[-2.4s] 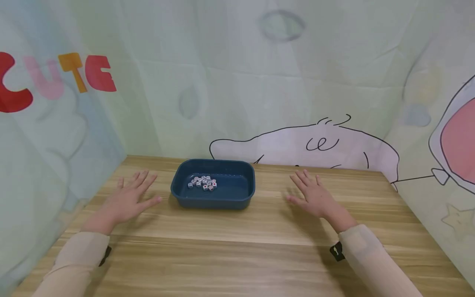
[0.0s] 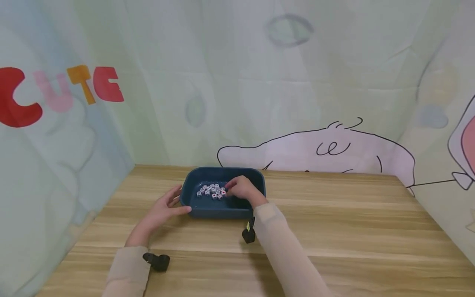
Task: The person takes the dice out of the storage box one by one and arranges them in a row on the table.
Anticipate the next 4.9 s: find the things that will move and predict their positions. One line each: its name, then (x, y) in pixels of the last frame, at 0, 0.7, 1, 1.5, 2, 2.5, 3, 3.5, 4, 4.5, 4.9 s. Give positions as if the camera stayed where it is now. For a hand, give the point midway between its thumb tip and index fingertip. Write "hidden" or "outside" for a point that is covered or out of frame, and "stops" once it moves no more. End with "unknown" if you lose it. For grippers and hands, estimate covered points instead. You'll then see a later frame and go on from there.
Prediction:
small white die: (223, 192) (223, 192) (222, 192) (229, 178) (263, 177) (274, 199) (272, 213) stops
right hand: (217, 191) (216, 193) (216, 194) (222, 181) (254, 180) (266, 201) (264, 213) (264, 215) (264, 216) (264, 197) (237, 174)

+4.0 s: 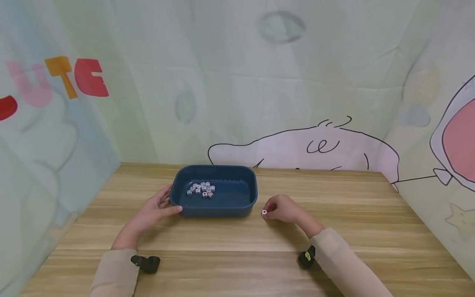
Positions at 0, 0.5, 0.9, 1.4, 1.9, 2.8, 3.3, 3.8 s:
right hand: (256, 214) (256, 195) (229, 172) (206, 175) (203, 181) (204, 187) stops

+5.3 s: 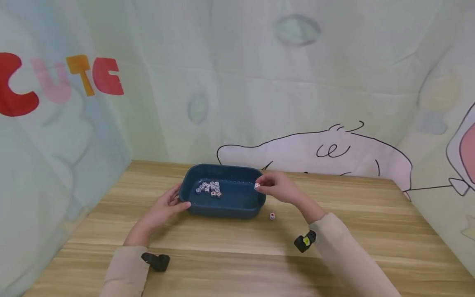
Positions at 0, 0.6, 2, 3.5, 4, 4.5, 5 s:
small white die: (257, 186) (282, 201) (279, 216) stops
right hand: (247, 186) (271, 202) (269, 216) (241, 183) (223, 180) (214, 180) (210, 188)

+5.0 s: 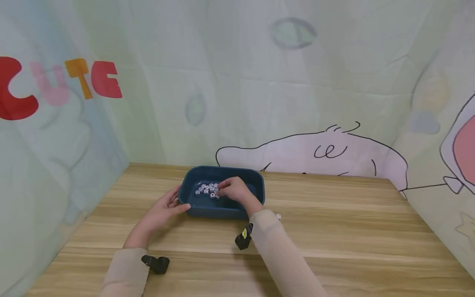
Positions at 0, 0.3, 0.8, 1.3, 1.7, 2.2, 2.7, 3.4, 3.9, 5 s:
small white die: (217, 196) (217, 196) (218, 195) (217, 196) (218, 195) (223, 189) (239, 185) (271, 197) (283, 207) (286, 217)
right hand: (209, 190) (209, 192) (210, 196) (210, 197) (210, 197) (215, 190) (231, 186) (261, 199) (274, 208) (276, 218)

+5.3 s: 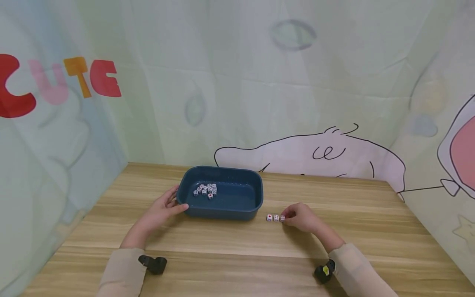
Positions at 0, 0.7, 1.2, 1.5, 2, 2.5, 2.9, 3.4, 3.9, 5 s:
right hand: (273, 219) (272, 202) (257, 186) (244, 186) (225, 183) (212, 186) (207, 189) (204, 193) (203, 195) (203, 198)

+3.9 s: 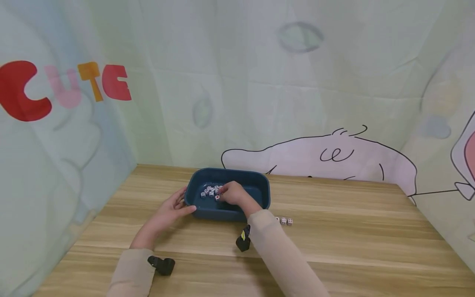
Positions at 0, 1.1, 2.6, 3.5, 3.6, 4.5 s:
small white die: (217, 197) (217, 199) (274, 188) (298, 207) (298, 209) (296, 222)
right hand: (210, 197) (210, 200) (264, 189) (289, 209) (289, 211) (287, 223)

